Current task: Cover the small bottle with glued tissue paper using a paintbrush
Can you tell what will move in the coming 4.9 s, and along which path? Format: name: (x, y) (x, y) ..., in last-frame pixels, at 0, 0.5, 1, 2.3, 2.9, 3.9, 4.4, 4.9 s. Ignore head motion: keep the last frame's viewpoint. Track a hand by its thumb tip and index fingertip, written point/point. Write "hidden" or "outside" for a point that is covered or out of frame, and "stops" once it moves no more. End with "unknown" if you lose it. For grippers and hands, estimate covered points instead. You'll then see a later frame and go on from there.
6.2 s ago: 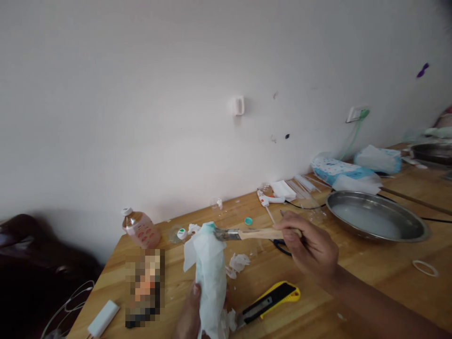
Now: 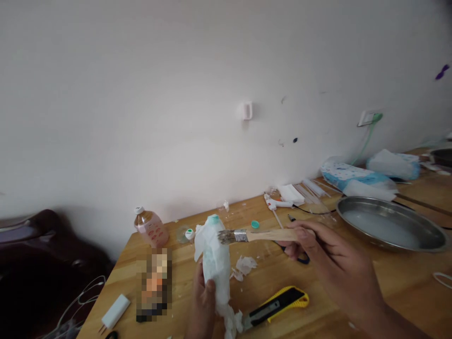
small bottle wrapped in white tissue paper: (217, 262) (225, 264) (221, 261) hidden (212, 265) (209, 264) (206, 262) (205, 260)
wooden-handled paintbrush: (261, 235) (265, 229) (269, 227) (264, 236) (251, 245) (253, 252) (259, 250) (253, 256)
right hand: (300, 233)/(290, 229) (288, 216)/(284, 223) (293, 214)/(287, 220) (289, 223)/(284, 229) (272, 238)/(268, 238) (274, 243)/(269, 242) (290, 236)/(283, 238) (273, 248)/(268, 247)

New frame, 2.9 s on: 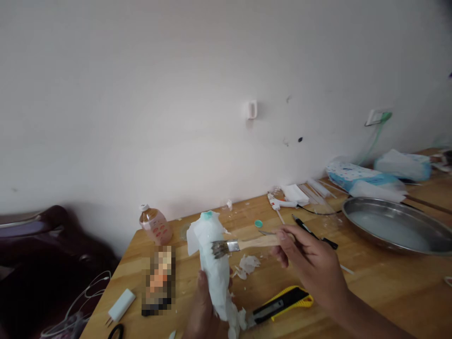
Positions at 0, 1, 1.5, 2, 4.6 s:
wooden-handled paintbrush: (254, 243) (257, 249) (263, 248) (257, 253) hidden
left hand: (199, 269)/(224, 269) (195, 266)/(224, 266) (198, 262)/(222, 264) (202, 263)/(222, 261) (203, 257)/(210, 248)
right hand: (276, 236)/(272, 236) (277, 241)/(273, 240) (294, 234)/(287, 236) (276, 246)/(271, 245) unknown

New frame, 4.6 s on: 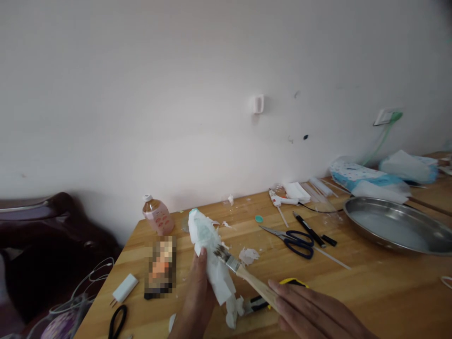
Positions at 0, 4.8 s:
small bottle wrapped in white tissue paper: (210, 252) (192, 308)
left hand: (205, 246)/(211, 239) outside

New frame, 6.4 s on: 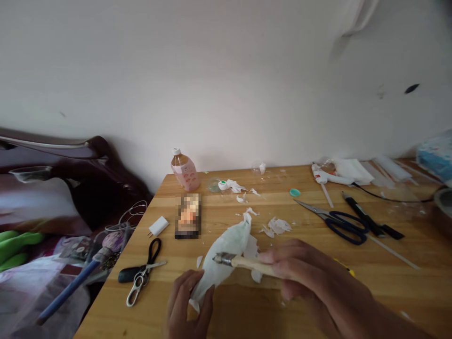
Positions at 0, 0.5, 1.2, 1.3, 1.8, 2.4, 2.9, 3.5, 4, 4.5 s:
wooden-handled paintbrush: (253, 266) (247, 271) (245, 269) (244, 267) (254, 285) (301, 237) (263, 240) (268, 244) (256, 233) (267, 245)
left hand: (205, 288)/(202, 277) (207, 288)/(204, 277) (211, 293)/(211, 282) (210, 293)/(211, 281) (205, 289)/(204, 278) (200, 281)/(197, 272) stops
right hand: (294, 285)/(272, 274) (270, 275)/(254, 274) (263, 273)/(252, 273) (262, 273)/(253, 273) (300, 315)/(290, 316) (340, 240)/(323, 241) (284, 238)/(274, 241) (299, 229)/(289, 226) (281, 224)/(273, 223) (296, 239)/(283, 235)

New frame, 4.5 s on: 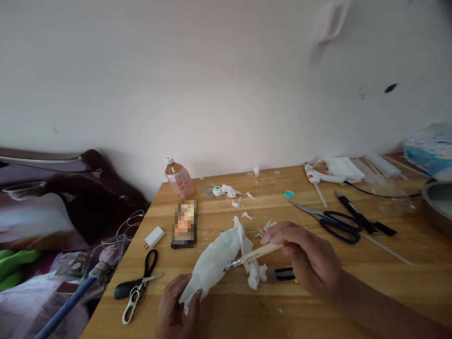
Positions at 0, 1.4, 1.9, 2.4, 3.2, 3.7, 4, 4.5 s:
small bottle wrapped in white tissue paper: (215, 259) (215, 260) (214, 259) (213, 257) (228, 229) (231, 246) (232, 252) (228, 251)
wooden-handled paintbrush: (256, 253) (346, 248) (343, 310) stops
right hand: (285, 246)/(271, 243) (346, 204)/(336, 213) (315, 246)/(304, 242) (243, 238)/(233, 231) (271, 243)/(252, 238) (268, 257)/(263, 264) (292, 244)/(278, 250) (276, 253)/(259, 228)

